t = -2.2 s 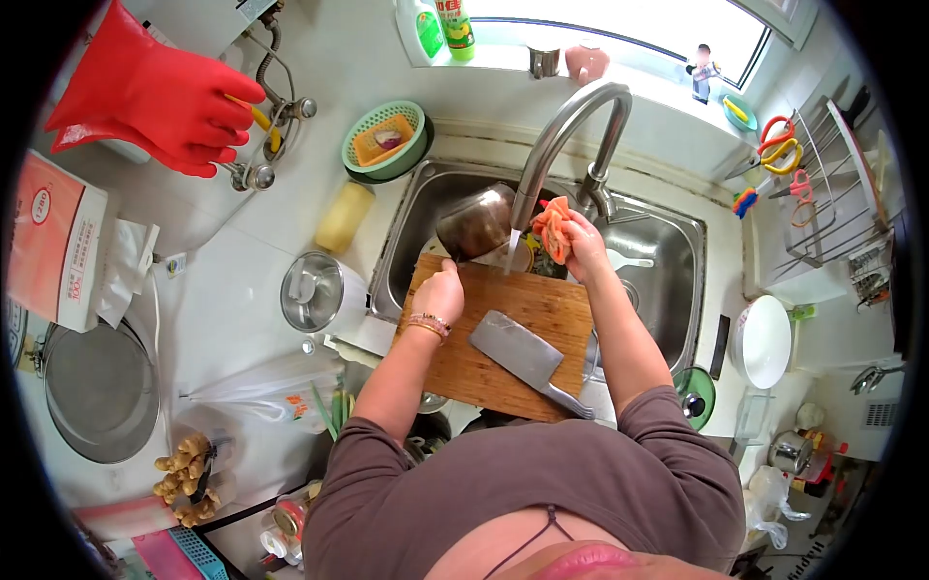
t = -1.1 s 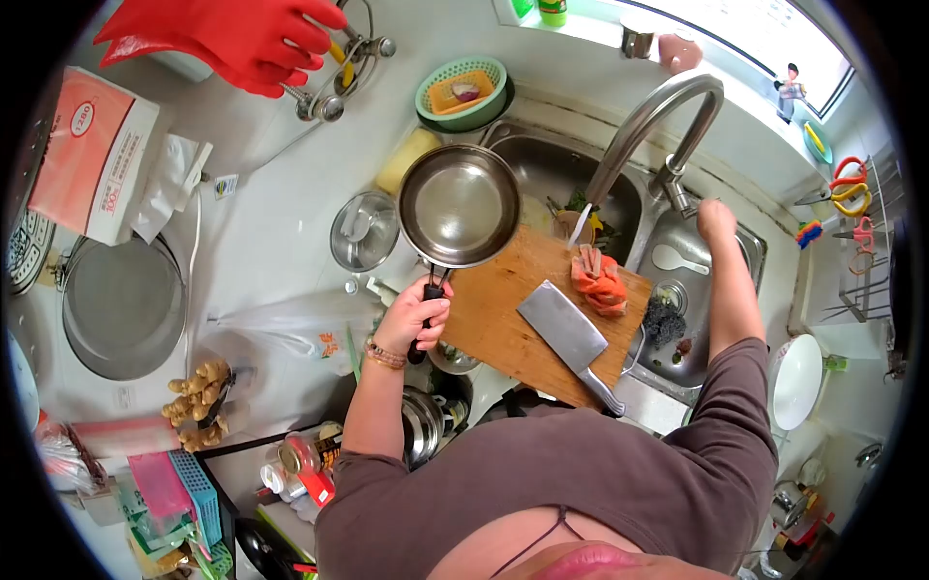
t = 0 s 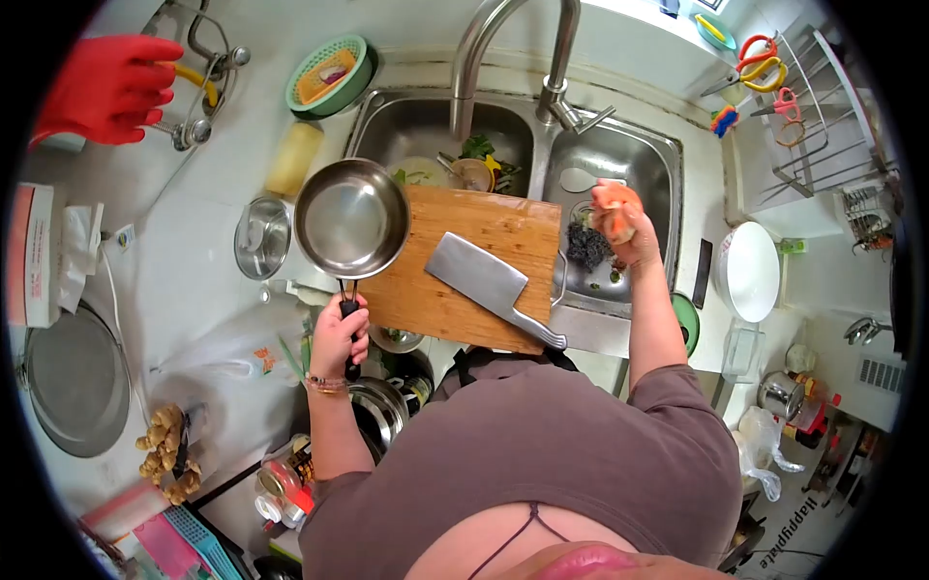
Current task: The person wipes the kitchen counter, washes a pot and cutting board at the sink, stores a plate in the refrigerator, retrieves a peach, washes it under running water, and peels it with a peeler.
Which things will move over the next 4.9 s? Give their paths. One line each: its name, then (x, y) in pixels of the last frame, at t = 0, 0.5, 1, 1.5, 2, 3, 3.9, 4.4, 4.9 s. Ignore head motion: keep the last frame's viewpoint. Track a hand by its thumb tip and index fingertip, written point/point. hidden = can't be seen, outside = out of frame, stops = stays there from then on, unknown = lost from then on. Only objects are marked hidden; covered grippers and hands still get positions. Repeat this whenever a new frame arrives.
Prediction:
steel saucepan with black handle: (351, 220) (315, 233) (320, 258) (337, 264) (343, 271) (355, 200) (543, 254) (652, 260) (688, 383)
orange dishcloth: (615, 210) hidden hidden hidden hidden (677, 243) (694, 227) (683, 390) (653, 489)
left hand: (367, 312)/(362, 304) (349, 323)/(344, 316) (357, 344)/(352, 336) (372, 350)/(368, 341) (386, 347)/(382, 342) (334, 287)/(328, 282) (491, 349)/(477, 341) (581, 323)/(573, 346) (617, 394)/(609, 390)
right hand: (624, 206)/(605, 183) (571, 280)/(565, 277) (564, 279)/(552, 274) (564, 269)/(560, 272) (565, 262)/(560, 267) (716, 186)/(693, 177) (630, 209)/(585, 190) (734, 272)/(702, 231) (682, 424)/(672, 394)

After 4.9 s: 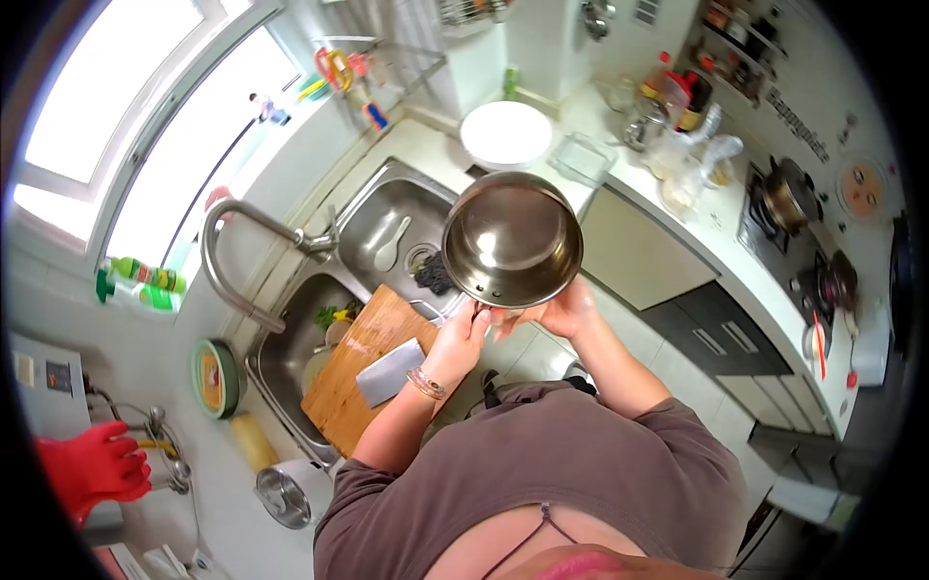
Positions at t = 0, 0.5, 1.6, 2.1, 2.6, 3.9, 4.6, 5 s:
steel saucepan with black handle: (511, 242) (714, 299) (787, 483) (775, 544) hidden hidden hidden hidden
orange dishcloth: (520, 315) (764, 291) (759, 474) (772, 527) hidden hidden hidden hidden
left hand: (486, 312)/(485, 317) (677, 348)/(663, 350) (784, 463)/(781, 455) (785, 517)/(786, 512) unknown
right hand: (555, 255)/(516, 260) (760, 301)/(755, 286) (766, 469)/(763, 466) (769, 533)/(764, 533) unknown

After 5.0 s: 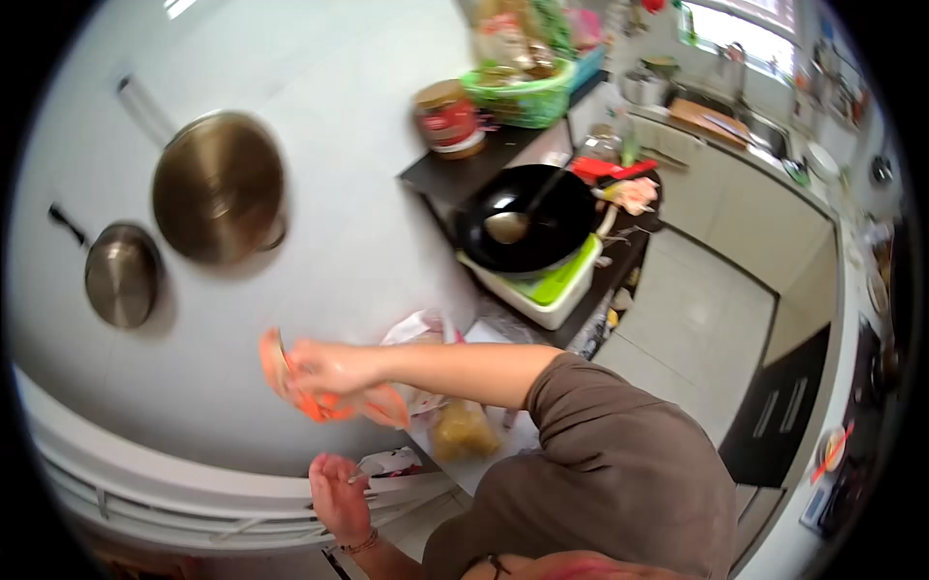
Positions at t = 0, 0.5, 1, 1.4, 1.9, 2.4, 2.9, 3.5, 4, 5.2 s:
orange dishcloth: (327, 394) (717, 282) (792, 226) (810, 197) (819, 196) (815, 181) (798, 136) (800, 155) (807, 167) (867, 280)
green glass pot lid: hidden (797, 171) (797, 171) (797, 171) (798, 169) (793, 161) (745, 109) (720, 113) (714, 124) hidden
left hand: (319, 474)/(324, 454) (698, 269)/(698, 268) (805, 227)/(806, 223) (815, 175)/(818, 174) (801, 167)/(800, 160) (797, 156)/(793, 152) (747, 100)/(742, 100) (724, 105)/(718, 103) (718, 122)/(715, 122) (836, 217)/(833, 225)
right hand: (291, 385)/(297, 388) (725, 267)/(720, 260) (797, 226)/(782, 219) (817, 192)/(809, 187) (824, 194)/(818, 193) (813, 179)/(812, 178) (801, 132)/(797, 136) (804, 152)/(798, 154) (818, 170)/(810, 167) (862, 271)/(861, 277)

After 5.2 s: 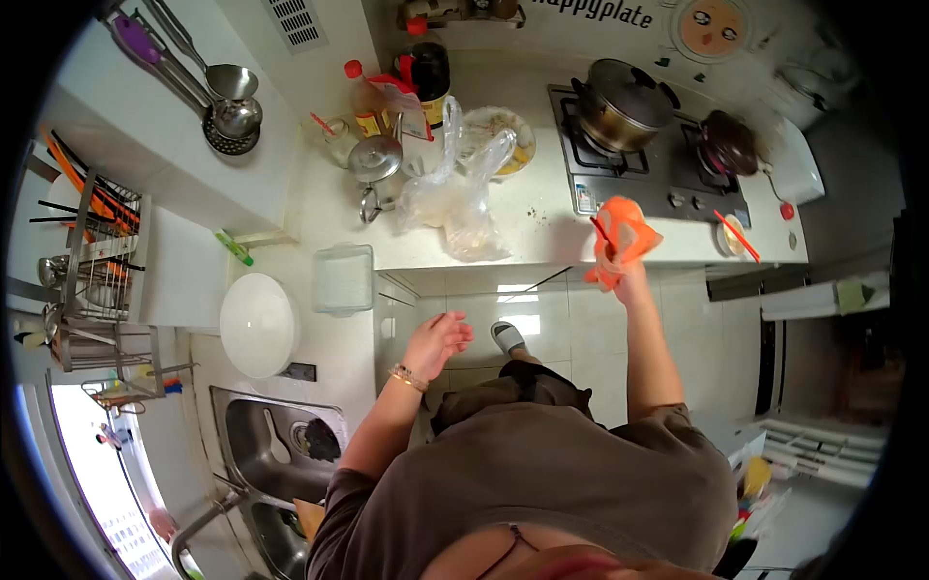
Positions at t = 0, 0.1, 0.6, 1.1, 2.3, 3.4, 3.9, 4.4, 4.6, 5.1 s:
orange dishcloth: (621, 239) (604, 207) (540, 211) (528, 279) (418, 545) (288, 496) (322, 438) (344, 385) (348, 384) (352, 385)
plastic-wrapped plate of food: (496, 142) (496, 142) (496, 142) (496, 142) (496, 142) (496, 142) (496, 142) (496, 142) (494, 141) (581, 206)
left hand: (452, 316)/(464, 317) (469, 297)/(489, 299) (513, 267)/(536, 264) (500, 273)/(513, 270) (451, 565)/(458, 566) (269, 510)/(265, 484) (296, 434)/(309, 427) (350, 389)/(326, 372) (359, 397)/(328, 387) (496, 317)/(490, 313)
right hand: (604, 252)/(597, 248) (582, 233)/(584, 227) (531, 231)/(524, 222) (529, 291)/(513, 280) (396, 565)/(388, 557) (295, 501)/(282, 495) (358, 466)/(341, 458) (526, 189)/(525, 183) (511, 166)/(506, 161) (609, 233)/(603, 225)

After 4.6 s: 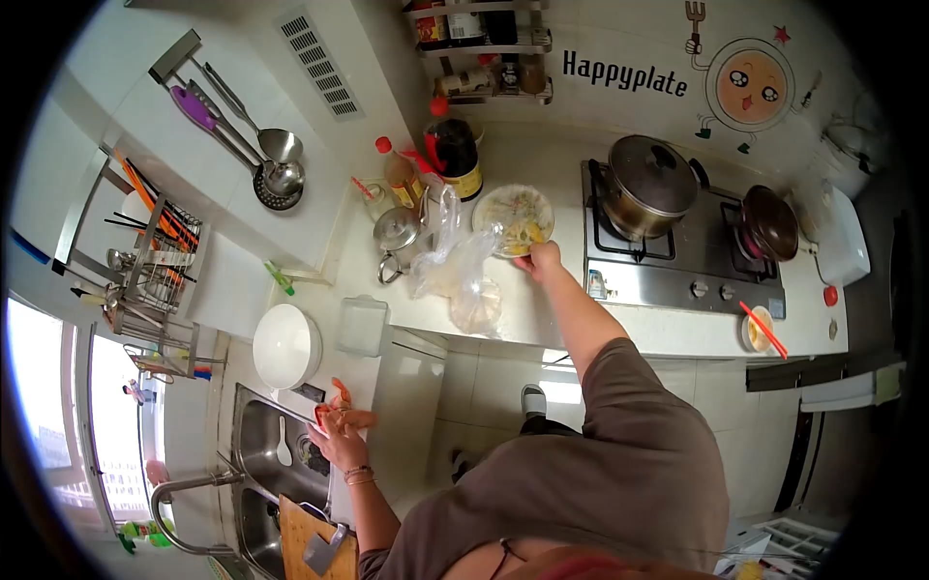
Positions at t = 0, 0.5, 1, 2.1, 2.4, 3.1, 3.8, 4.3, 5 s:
plastic-wrapped plate of food: (512, 220) (577, 298) (744, 461) (858, 453) (867, 431) hidden hidden hidden hidden
left hand: (347, 427)/(323, 411) (474, 389)/(472, 384) (741, 424)/(747, 410) (851, 436)/(850, 438) (860, 429)/(860, 426) unknown
right hand: (528, 246)/(525, 239) (605, 327)/(603, 317) (741, 478)/(740, 465) unknown

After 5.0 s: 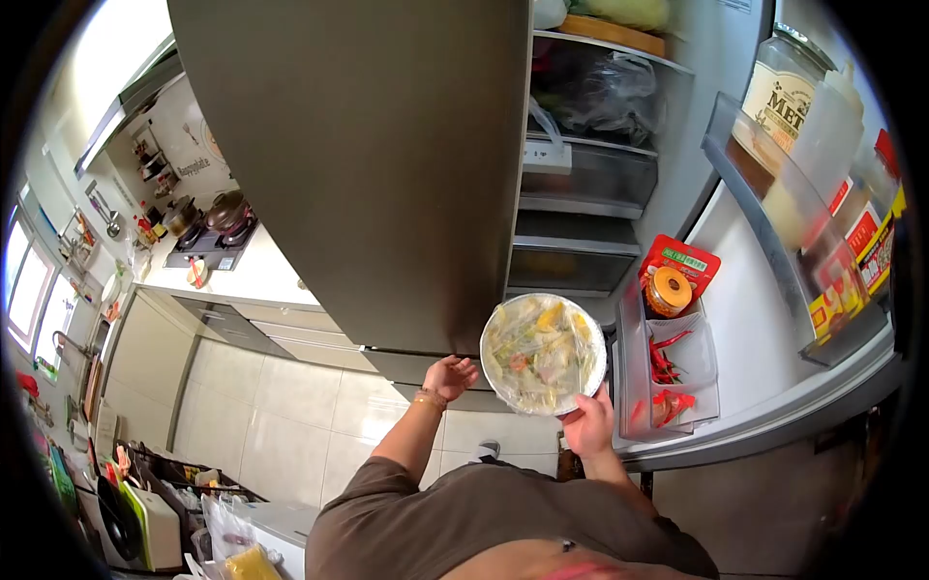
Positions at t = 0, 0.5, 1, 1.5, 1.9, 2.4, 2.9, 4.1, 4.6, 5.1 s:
plastic-wrapped plate of food: (543, 354) (557, 366) (561, 370) (419, 209) (392, 59) outside outside outside hidden hidden
left refrigerator door: (363, 167) (352, 145) (198, 233) (159, 220) (166, 200) (165, 191) (158, 183) (160, 181) (152, 244) (153, 246)
left hand: (460, 357)/(463, 358) (454, 362)/(457, 362) (373, 437)/(387, 433) (298, 431)/(312, 424) (285, 411)/(301, 405) (282, 403)/(298, 396) (278, 395)/(295, 389) (282, 414)/(300, 409) (310, 452)/(331, 443) (295, 449)/(307, 440)
right hand: (581, 397)/(583, 361) (595, 409)/(590, 372) (596, 406)/(595, 371) (495, 245)/(478, 217) (495, 57)/(463, 52) unknown

